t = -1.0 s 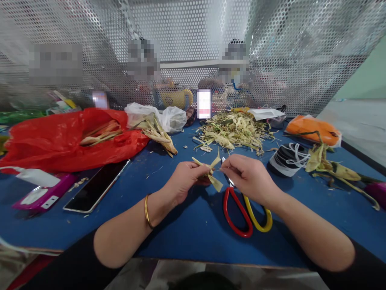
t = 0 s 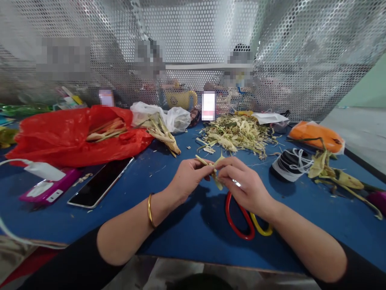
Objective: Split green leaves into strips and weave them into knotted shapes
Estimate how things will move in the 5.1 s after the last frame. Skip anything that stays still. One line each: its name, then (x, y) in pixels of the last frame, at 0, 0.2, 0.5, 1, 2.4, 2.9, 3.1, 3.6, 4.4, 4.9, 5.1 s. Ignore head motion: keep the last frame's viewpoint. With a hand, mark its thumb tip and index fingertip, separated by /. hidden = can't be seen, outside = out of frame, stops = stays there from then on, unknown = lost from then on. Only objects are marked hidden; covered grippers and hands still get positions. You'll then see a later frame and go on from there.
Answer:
small knotted leaf piece: (214, 169) (215, 171) (214, 176) (223, 180) (222, 185) (216, 170) (216, 180) (218, 171) (218, 171) (221, 181) (219, 172)
left hand: (217, 168)/(217, 170) (216, 169)/(217, 172) (220, 177)/(218, 175) (224, 182)/(222, 179) (226, 188)/(223, 184) (216, 170)/(214, 168) (217, 183)/(218, 182) (219, 169)/(214, 167) (218, 170)/(215, 169) (225, 184)/(222, 181) (220, 169)/(217, 169)
right hand: (224, 177)/(221, 184) (222, 177)/(220, 184) (220, 183)/(218, 191) (223, 169)/(230, 177) (224, 174)/(231, 181) (222, 173)/(225, 182) (225, 176)/(225, 183) (222, 170)/(226, 179) (220, 171)/(225, 181) (223, 176)/(228, 182) (221, 171)/(224, 178)

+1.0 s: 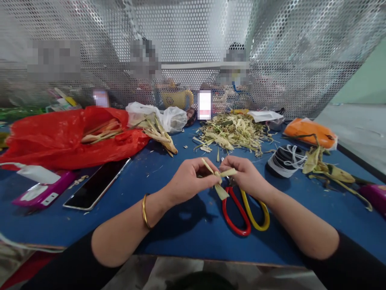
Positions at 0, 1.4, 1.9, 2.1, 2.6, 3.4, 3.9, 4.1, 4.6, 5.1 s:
small knotted leaf piece: (219, 177) (219, 182) (213, 168) (213, 178) (214, 169) (214, 168) (218, 179) (215, 170) (216, 186) (213, 170)
left hand: (220, 179)/(218, 177) (222, 185)/(219, 181) (213, 168)/(210, 166) (214, 180)/(215, 179) (215, 167)/(211, 165) (214, 168)/(211, 167) (221, 181)/(218, 178) (216, 167)/(213, 167) (220, 190)/(219, 186) (214, 167)/(211, 166)
right hand: (220, 167)/(226, 175) (220, 171)/(227, 178) (218, 170)/(222, 180) (222, 173)/(221, 180) (218, 168)/(223, 177) (216, 169)/(222, 178) (219, 173)/(224, 180) (217, 169)/(220, 175) (222, 177)/(225, 183) (218, 177)/(222, 184)

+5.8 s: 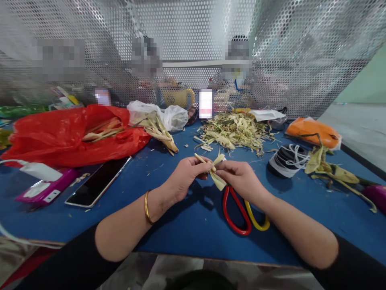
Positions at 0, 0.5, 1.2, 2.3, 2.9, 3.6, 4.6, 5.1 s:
small knotted leaf piece: (213, 168) (214, 171) (215, 174) (201, 164) (198, 160) (197, 152) (202, 158) (203, 161)
red and yellow handled scissors: (239, 200) (239, 200) (239, 200) (239, 198) (250, 183) (235, 169) (231, 179) (229, 179)
left hand: (215, 166)/(214, 165) (217, 170)/(215, 170) (213, 170)/(217, 168) (203, 161)/(200, 166) (201, 157)/(198, 161) (198, 150)/(197, 151) (201, 156)/(200, 155) (203, 158)/(203, 159)
right hand: (215, 173)/(214, 177) (221, 172)/(222, 182) (213, 183)/(208, 181) (238, 188)/(237, 179) (251, 194)/(245, 178) (240, 171)/(226, 170) (219, 185)/(223, 182) (218, 183)/(219, 184)

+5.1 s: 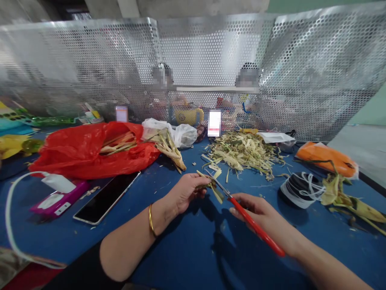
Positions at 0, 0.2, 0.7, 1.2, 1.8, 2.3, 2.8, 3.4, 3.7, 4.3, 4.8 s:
small knotted leaf piece: (211, 184) (211, 184) (211, 183) (211, 183) (211, 185) (212, 182) (214, 183) (214, 191) (217, 186) (201, 164) (206, 166)
red and yellow handled scissors: (239, 208) (238, 209) (241, 206) (242, 206) (236, 211) (246, 194) (248, 200) (246, 207) (249, 199) stops
left hand: (211, 181)/(211, 181) (212, 181)/(210, 181) (211, 181)/(210, 180) (210, 181)/(211, 180) (211, 181)/(210, 181) (216, 180)/(215, 180) (214, 181)/(214, 180) (214, 188)/(212, 193) (218, 187)/(218, 183) (203, 165)/(199, 162) (207, 167)/(208, 165)
right hand: (227, 211)/(227, 211) (226, 213)/(225, 214) (229, 209)/(229, 210) (232, 209)/(230, 210) (228, 210)/(224, 214) (235, 200)/(233, 196) (237, 208)/(233, 193) (236, 215)/(232, 210) (237, 204)/(234, 194) (244, 215)/(233, 204) (238, 207)/(233, 194)

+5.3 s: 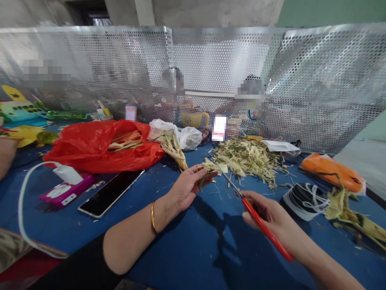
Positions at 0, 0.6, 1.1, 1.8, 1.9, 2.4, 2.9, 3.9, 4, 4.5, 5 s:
small knotted leaf piece: (209, 168) (210, 169) (206, 173) (219, 180) (232, 156) hidden hidden hidden hidden hidden hidden
red and yellow handled scissors: (249, 207) (249, 208) (252, 199) (260, 192) (265, 190) (257, 193) (258, 190) (244, 200) (243, 197) stops
left hand: (210, 170)/(210, 167) (210, 171)/(212, 168) (206, 170)/(208, 170) (218, 167)/(223, 175) (229, 145)/(235, 152) (230, 191)/(215, 166) (229, 166)/(230, 166) unknown
right hand: (238, 215)/(235, 198) (239, 214)/(235, 207) (243, 200)/(242, 191) (252, 190)/(254, 180) (256, 187)/(258, 177) (250, 195)/(248, 181) (253, 193)/(256, 180) (246, 198)/(246, 196) stops

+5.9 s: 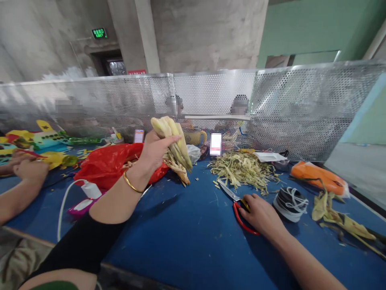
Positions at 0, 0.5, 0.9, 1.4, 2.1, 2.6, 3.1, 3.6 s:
red and yellow handled scissors: (239, 203) (249, 207) stops
wide pale corn husk: (177, 139) (206, 191) (215, 181) (216, 190) (213, 197) (220, 197) (224, 195) (216, 201)
tapered green-tipped corn husk: (167, 139) (198, 201) (190, 198) (167, 196) stops
narrow corn husk strip: hidden hidden hidden hidden hidden (204, 190) (188, 177) (187, 185)
left hand: (181, 136)/(176, 132) (203, 176)/(200, 176) (194, 170)/(192, 173) (211, 195)/(212, 189) (216, 193)/(213, 196) (209, 188)/(209, 193) (196, 176)/(192, 170) (215, 191)/(214, 193)
right hand: (242, 206)/(244, 206) (214, 193)/(216, 194) (220, 187)/(219, 192) (227, 187)/(219, 188) (214, 191)/(218, 197) (220, 190)/(221, 194) (220, 187)/(222, 191) (216, 190)/(219, 196)

